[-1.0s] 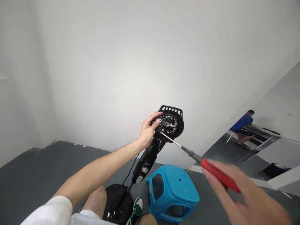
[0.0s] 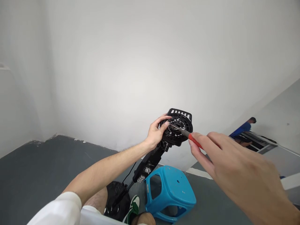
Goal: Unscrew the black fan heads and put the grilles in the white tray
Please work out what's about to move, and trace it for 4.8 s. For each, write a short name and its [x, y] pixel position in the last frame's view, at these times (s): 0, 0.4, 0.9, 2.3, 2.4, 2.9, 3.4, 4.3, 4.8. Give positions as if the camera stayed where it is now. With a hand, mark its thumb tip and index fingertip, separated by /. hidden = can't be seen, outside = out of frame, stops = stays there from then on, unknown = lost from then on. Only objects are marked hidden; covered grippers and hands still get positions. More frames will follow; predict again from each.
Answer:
red-handled screwdriver: [189, 135] [183, 132] [183, 121] [185, 123] [186, 122] [183, 122] [182, 121] [183, 122] [184, 123]
left hand: [169, 121]/[171, 118] [170, 121]/[172, 119] [170, 123]/[172, 124] [166, 127]/[169, 125] [165, 125]/[168, 125] [165, 127]/[167, 124] [165, 131]/[169, 125] [164, 127]/[166, 122] [169, 118]/[168, 108]
right hand: [193, 139]/[200, 144] [192, 136]/[199, 146] [186, 123]/[192, 122] [185, 123]/[188, 117] [186, 117]/[194, 119] [180, 120]/[192, 118] [181, 123]/[184, 116] [180, 119]/[188, 120] [180, 122]/[183, 113]

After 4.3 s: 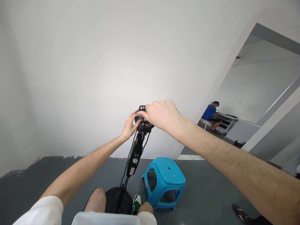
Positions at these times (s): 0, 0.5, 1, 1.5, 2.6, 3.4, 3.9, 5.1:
left hand: [139, 120]/[140, 116] [142, 112]/[141, 105] [136, 113]/[139, 105] [141, 114]/[141, 105] [140, 121]/[143, 117] stops
right hand: [141, 110]/[149, 111] [142, 112]/[145, 106] [143, 111]/[147, 106] [143, 112]/[147, 107] [143, 111]/[147, 109] [142, 113]/[145, 109] [141, 109]/[147, 104] [142, 115]/[144, 110]

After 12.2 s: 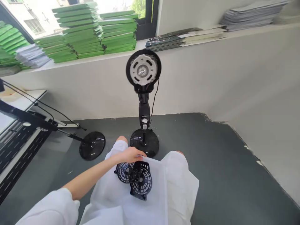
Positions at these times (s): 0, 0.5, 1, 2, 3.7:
red-handled screwdriver: hidden [156, 188] hidden hidden [142, 190]
black round fan grille: [125, 171] [125, 171] [120, 195] [117, 190] [124, 181]
black round fan grille: [141, 181] [141, 181] [142, 180] [145, 179] [150, 176]
white plastic tray: [136, 191] outside [118, 185] stops
left hand: [142, 156]/[146, 155] [136, 165]/[142, 163] [114, 192]/[123, 183] [124, 172]/[123, 171] [119, 165]/[121, 163]

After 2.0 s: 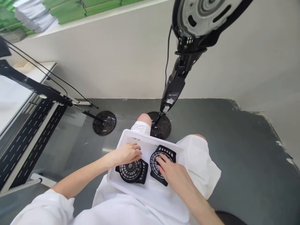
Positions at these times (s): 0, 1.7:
black round fan grille: [132, 169] [140, 163]
left hand: [141, 156]/[140, 155] [136, 148]/[137, 146]
right hand: [162, 164]/[158, 161] [156, 171]/[152, 168]

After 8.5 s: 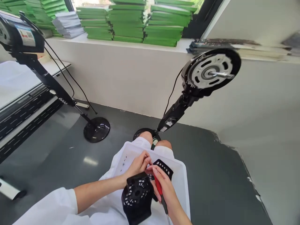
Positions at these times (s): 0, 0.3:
red-handled screwdriver: [161, 194] [154, 196]
right hand: [153, 166]/[148, 170] [143, 191]/[143, 181]

